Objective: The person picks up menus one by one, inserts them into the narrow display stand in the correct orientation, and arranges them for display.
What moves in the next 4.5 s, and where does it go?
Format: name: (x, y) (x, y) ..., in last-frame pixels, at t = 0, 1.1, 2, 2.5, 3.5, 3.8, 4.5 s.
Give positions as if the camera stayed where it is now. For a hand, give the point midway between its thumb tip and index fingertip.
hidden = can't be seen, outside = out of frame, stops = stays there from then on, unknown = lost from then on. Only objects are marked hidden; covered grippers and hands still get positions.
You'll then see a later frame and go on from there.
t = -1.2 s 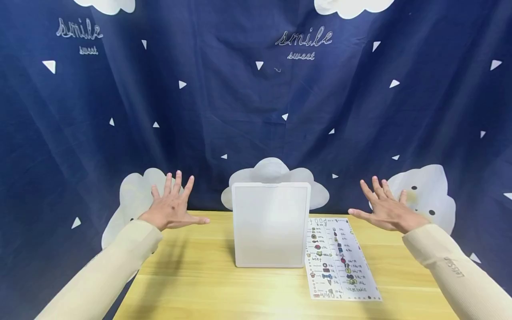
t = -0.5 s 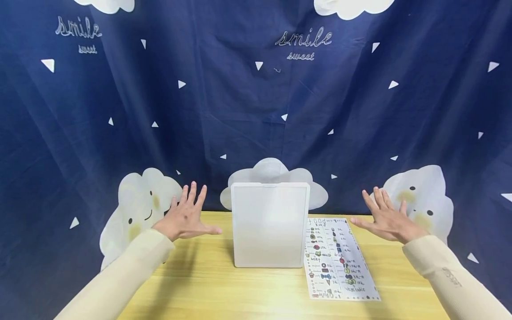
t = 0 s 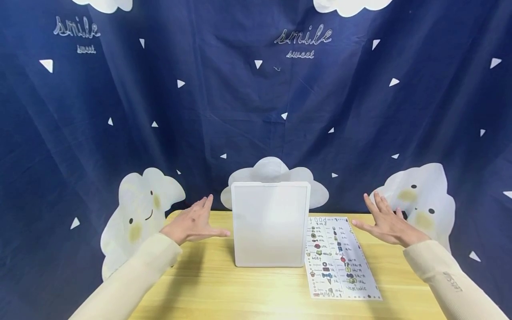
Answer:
left hand: (217, 214) (239, 229) (264, 239) (273, 246) (293, 257) (296, 258) (305, 269)
right hand: (360, 208) (365, 216) (366, 222) (366, 227) (362, 232) (361, 233) (361, 240)

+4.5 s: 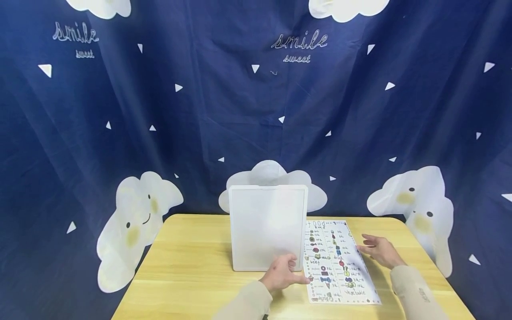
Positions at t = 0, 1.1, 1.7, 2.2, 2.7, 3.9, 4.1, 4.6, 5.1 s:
hand-drawn paper food menu: (334, 258) (334, 259) (330, 258) (330, 258) (330, 258) (335, 256) (335, 254) (330, 248) (325, 240)
left hand: (303, 273) (306, 278) (308, 275) (306, 272) (305, 277) (316, 262) (315, 258) (314, 248) (312, 237)
right hand: (360, 243) (359, 254) (354, 254) (354, 254) (353, 254) (358, 258) (355, 258) (350, 260) (340, 264)

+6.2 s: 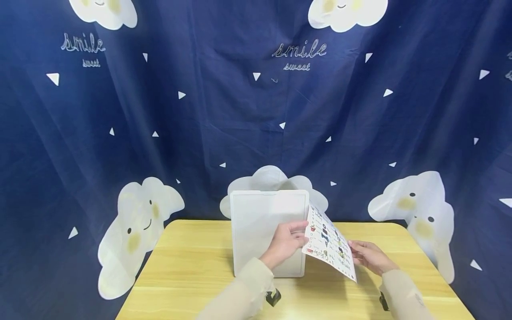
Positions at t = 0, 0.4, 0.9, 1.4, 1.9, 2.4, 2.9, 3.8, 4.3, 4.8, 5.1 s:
hand-drawn paper food menu: (328, 237) (331, 225) (332, 219) (329, 217) (324, 216) (317, 212) (309, 213) (300, 200) (294, 190) (286, 183) (283, 180)
left hand: (308, 233) (308, 232) (301, 231) (294, 229) (288, 230) (279, 228) (270, 227) (260, 224) (251, 216) (245, 210) (243, 207)
right hand: (345, 246) (352, 233) (362, 216) (365, 210) (362, 205) (355, 199) (347, 197) (337, 189) (330, 179) (323, 172) (322, 168)

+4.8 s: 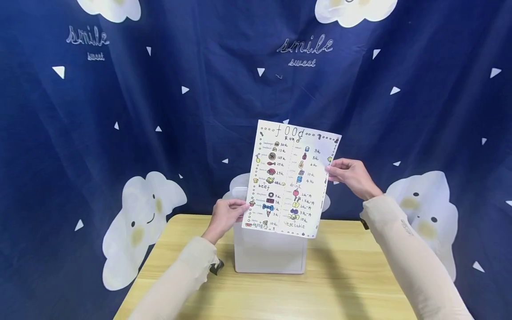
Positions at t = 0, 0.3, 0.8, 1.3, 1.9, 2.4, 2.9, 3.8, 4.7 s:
hand-drawn paper food menu: (289, 180) (286, 177) (287, 171) (287, 162) (286, 152) (285, 149) (284, 141) (278, 134) (278, 135)
left hand: (247, 207) (245, 204) (245, 198) (245, 191) (242, 183) (243, 180) (239, 171) (233, 161) (233, 161)
right hand: (326, 170) (325, 166) (326, 160) (327, 152) (325, 142) (325, 142) (323, 137) (316, 134) (317, 135)

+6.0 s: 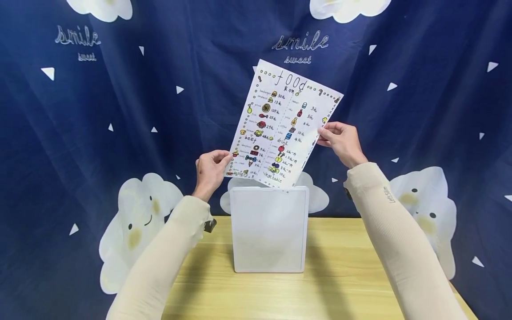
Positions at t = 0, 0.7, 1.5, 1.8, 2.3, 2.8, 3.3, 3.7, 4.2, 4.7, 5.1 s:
hand-drawn paper food menu: (279, 130) (282, 136) (286, 135) (287, 137) (286, 136) (285, 136) (280, 136) (275, 139) (271, 141) stops
left hand: (230, 154) (233, 160) (237, 158) (237, 158) (237, 159) (237, 161) (234, 164) (232, 170) stops

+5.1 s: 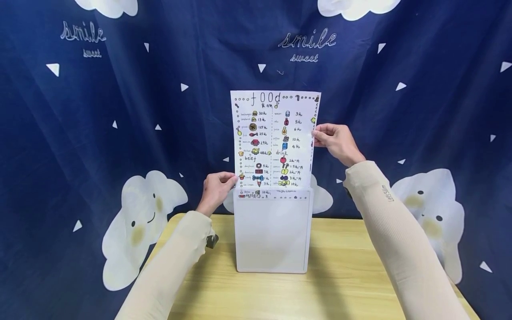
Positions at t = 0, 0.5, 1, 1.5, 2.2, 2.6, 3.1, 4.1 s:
left hand: (235, 177) (235, 176) (235, 175) (235, 156) (233, 105) (233, 106) (234, 107) (234, 112)
right hand: (312, 133) (311, 133) (311, 133) (313, 125) (316, 105) (317, 103) (317, 105) (316, 109)

